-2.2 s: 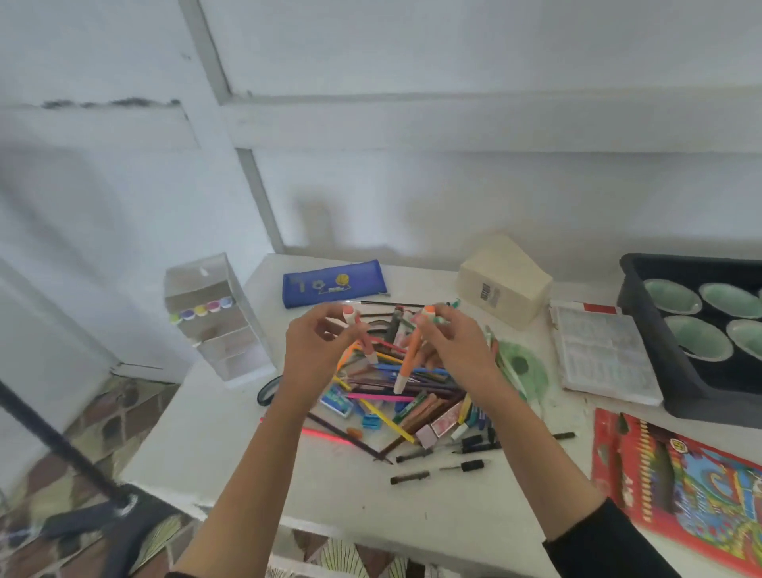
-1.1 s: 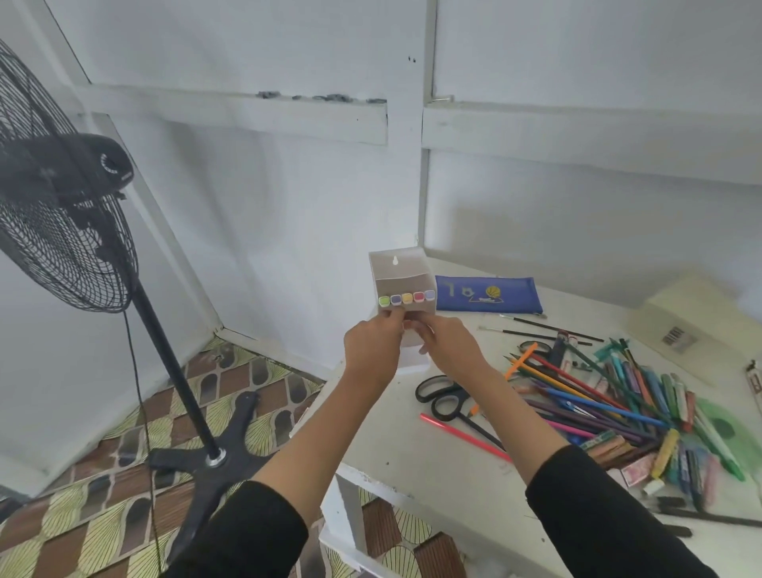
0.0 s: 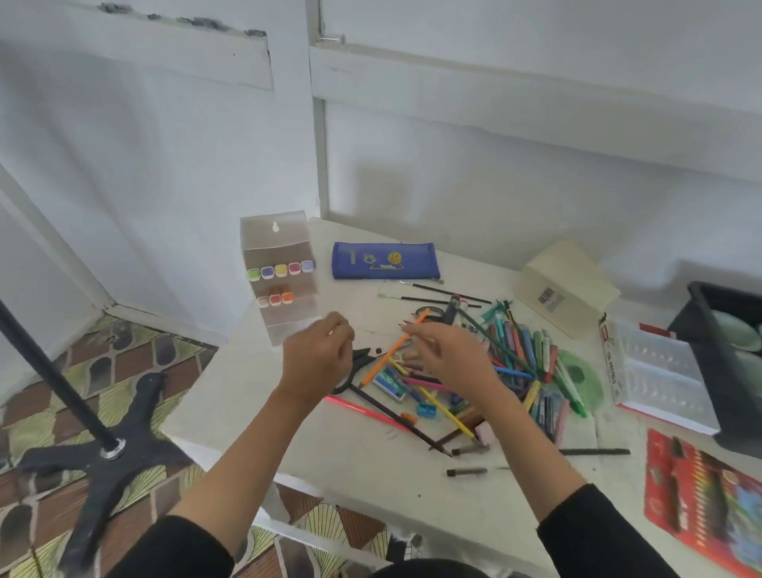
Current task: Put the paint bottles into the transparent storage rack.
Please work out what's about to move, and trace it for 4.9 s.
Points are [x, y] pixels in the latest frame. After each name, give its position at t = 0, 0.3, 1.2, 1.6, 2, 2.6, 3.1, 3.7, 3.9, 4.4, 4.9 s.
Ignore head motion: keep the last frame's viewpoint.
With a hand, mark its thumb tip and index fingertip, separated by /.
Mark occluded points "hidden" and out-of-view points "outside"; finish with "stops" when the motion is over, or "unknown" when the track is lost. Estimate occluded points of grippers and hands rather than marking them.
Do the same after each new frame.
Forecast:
teal paint marker: hidden hidden [522, 323] [507, 305] [505, 297] [508, 307] [510, 315] [496, 299] [503, 295] [471, 273] [327, 307]
pale lilac paint marker: hidden hidden hidden hidden hidden hidden hidden hidden hidden [548, 303] [373, 305]
left hand: [342, 328]/[345, 338] [448, 325]/[445, 338] [506, 319]/[505, 314] [493, 305]/[493, 300] [497, 301]/[492, 294] [498, 312]/[496, 303] [500, 319]/[499, 312] [495, 308]/[492, 302] [501, 302]/[499, 307] [477, 275]/[489, 276] [336, 317]/[340, 298]
right hand: [415, 338]/[401, 327] [541, 338]/[525, 336] [543, 340]/[551, 317] [562, 342]/[570, 333] [536, 357]/[546, 329] [552, 363]/[548, 341] [553, 348]/[562, 353] [582, 348]/[575, 345] [577, 341]/[578, 335] [566, 292]/[564, 282] [390, 293]/[384, 281]

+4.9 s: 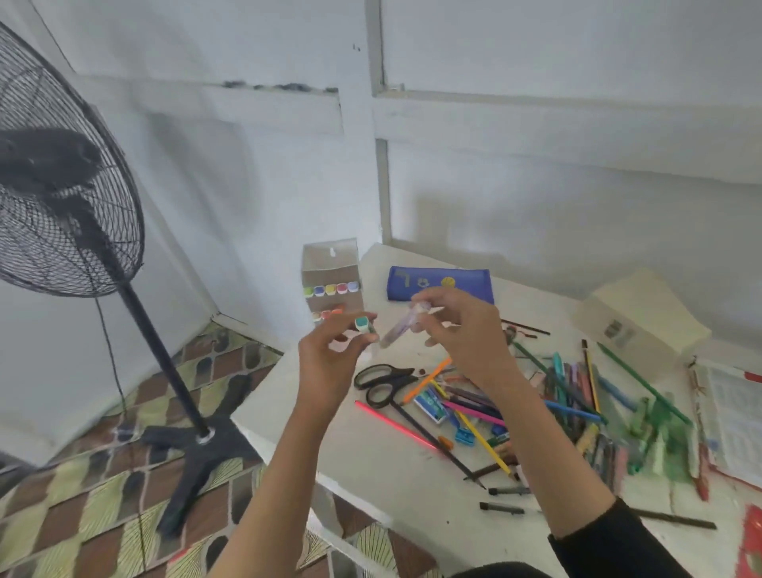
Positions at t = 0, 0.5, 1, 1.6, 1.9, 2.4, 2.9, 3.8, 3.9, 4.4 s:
teal paint marker: [362, 324] [343, 323] [345, 319] [346, 314] stops
pale lilac paint marker: [402, 324] [364, 319] [361, 316] [358, 312] stops
left hand: [370, 334]/[373, 317] [341, 328]/[347, 308] [346, 310]/[347, 303] [336, 312]/[350, 303] [426, 364]/[437, 369] [628, 441]/[638, 417] [584, 414]/[590, 408] [624, 449]/[602, 435] [620, 453]/[604, 436] [627, 440]/[604, 419]
right hand: [419, 314]/[413, 303] [367, 320]/[357, 316] [363, 307]/[351, 295] [374, 335]/[356, 299] [498, 371]/[491, 350] [643, 435]/[628, 401] [627, 432]/[622, 422] [651, 436]/[641, 414] [645, 433]/[632, 400] [653, 414]/[632, 374]

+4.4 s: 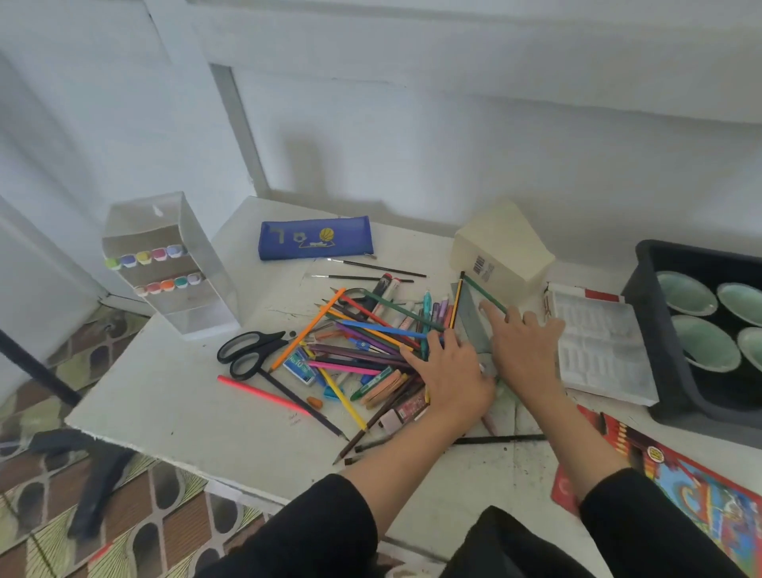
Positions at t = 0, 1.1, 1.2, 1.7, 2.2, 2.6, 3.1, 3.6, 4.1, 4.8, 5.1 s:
purple paint marker: hidden [405, 329] [390, 333] [229, 325] [142, 322] [162, 321] [161, 319] stops
lime green paint marker: hidden [459, 307] [438, 308] [302, 309] [189, 308] [174, 320] [169, 317] [165, 314] stops
left hand: [482, 370]/[466, 353] [398, 311]/[397, 303] [374, 311]/[379, 303] [217, 310]/[223, 306] [151, 323]/[152, 315] [160, 328]/[175, 305] [167, 320]/[182, 297] [162, 326]/[182, 295] [225, 353]/[252, 339] [315, 385]/[323, 374] [315, 382]/[328, 372]
right hand: [509, 341]/[492, 307] [450, 305]/[447, 274] [431, 308]/[427, 275] [313, 314]/[313, 305] [207, 318]/[195, 298] [189, 330]/[180, 306] [196, 306]/[193, 304] [186, 308]/[193, 297] [298, 336]/[289, 330] [354, 366]/[337, 359] [357, 328]/[341, 320]

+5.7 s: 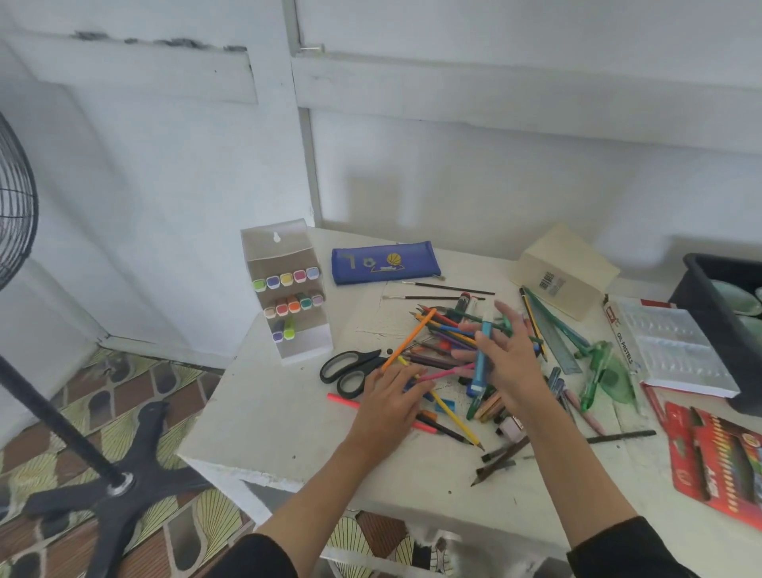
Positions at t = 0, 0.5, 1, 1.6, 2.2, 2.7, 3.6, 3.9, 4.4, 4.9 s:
blue paint marker: [481, 356] [418, 343] [323, 330] [311, 328] [301, 326] stops
small blue-green box: [405, 385] [405, 385] [405, 385] [405, 385] [405, 385] [401, 377] [394, 363] [354, 371] [310, 358] [304, 352]
left hand: [416, 398]/[431, 384] [356, 356]/[377, 342] [265, 299]/[275, 260] [267, 305]/[266, 259] [360, 384]/[371, 386] [430, 410]/[396, 391] [405, 371]/[385, 338] [366, 384]/[345, 353] [313, 379]/[304, 346] [301, 373]/[298, 343]
right hand: [479, 334]/[487, 308] [430, 356]/[426, 338] [338, 334]/[331, 329] [309, 337]/[291, 319] [448, 369]/[421, 371] [428, 365]/[435, 370] [402, 345]/[417, 337] [392, 348]/[405, 334] [336, 362]/[331, 356] [340, 379]/[313, 368]

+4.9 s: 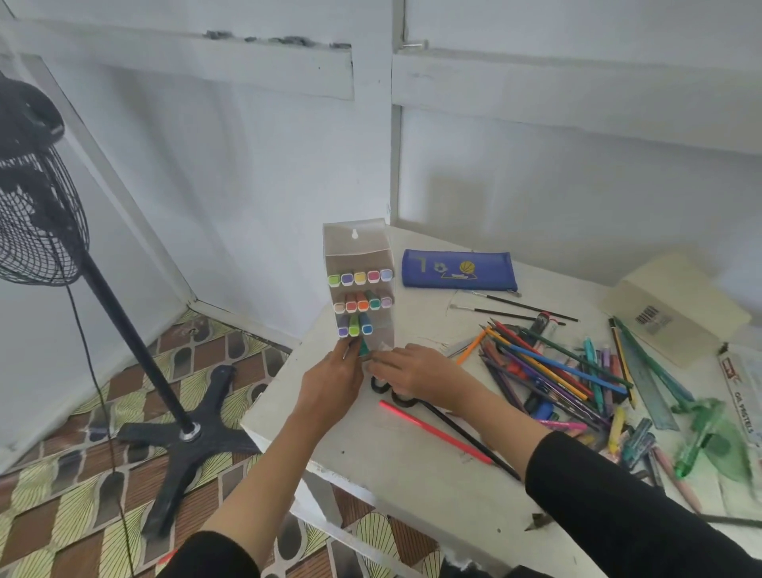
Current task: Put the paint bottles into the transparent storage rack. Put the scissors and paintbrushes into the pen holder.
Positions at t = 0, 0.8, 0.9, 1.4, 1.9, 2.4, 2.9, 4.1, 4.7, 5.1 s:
small blue-green box: [363, 349] hidden hidden hidden [353, 331] stops
cream pen holder: [676, 307] [676, 307] [676, 307] [676, 307] [676, 307] [676, 307] [689, 296] [710, 272] [687, 288] [697, 301]
left hand: [359, 370]/[359, 339] [335, 403]/[347, 364] [337, 396]/[346, 366] [347, 361]/[352, 329] [357, 378]/[371, 355] [526, 375]/[541, 374] [686, 338]/[686, 303] [677, 284]/[673, 250] [643, 299]/[654, 263] [652, 306]/[646, 266]
right hand: [395, 382]/[371, 367] [399, 375]/[380, 355] [401, 376]/[382, 354] [405, 383]/[386, 354] [410, 365]/[398, 351] [667, 401]/[651, 385] outside [707, 335]/[680, 311] [695, 331]/[693, 299] [701, 344]/[693, 309]

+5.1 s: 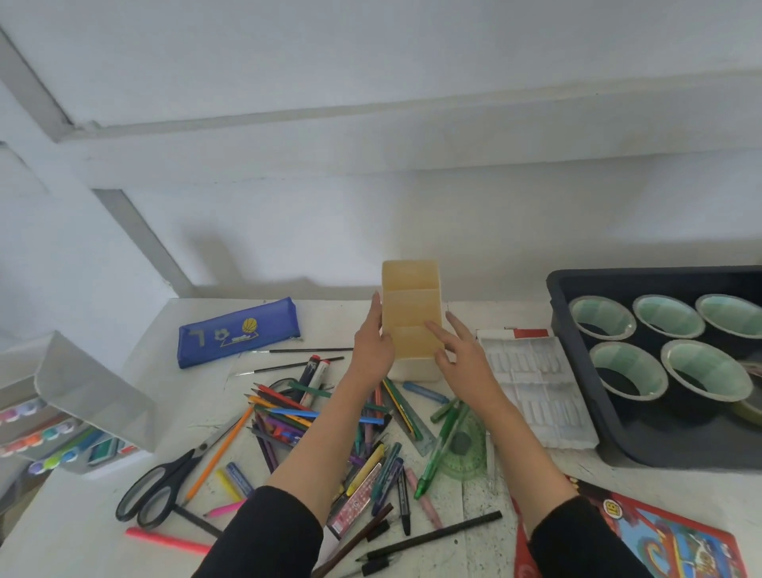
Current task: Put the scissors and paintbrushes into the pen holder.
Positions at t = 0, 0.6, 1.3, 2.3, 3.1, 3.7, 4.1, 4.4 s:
cream pen holder: [412, 315] [395, 329] stops
large black scissors: [170, 479] [170, 479] [190, 467] [147, 379] [362, 251] [380, 270] [368, 274] [364, 273]
small black scissors: [283, 389] [283, 389] [278, 393] [264, 319] [408, 244] [393, 277] [400, 278] [406, 279]
left hand: [388, 327]/[379, 288] [203, 424]/[203, 383] [168, 485]/[153, 473] [124, 381]/[107, 351] [346, 236]/[345, 214] [367, 273]/[367, 234] [302, 306]/[317, 293] [246, 357]/[262, 346]
right hand: [438, 349]/[425, 317] [337, 391]/[310, 386] [285, 384]/[283, 371] [265, 288]/[277, 303] [409, 234]/[419, 254] [400, 273]/[385, 279] [393, 272]/[370, 279] [323, 315]/[303, 328]

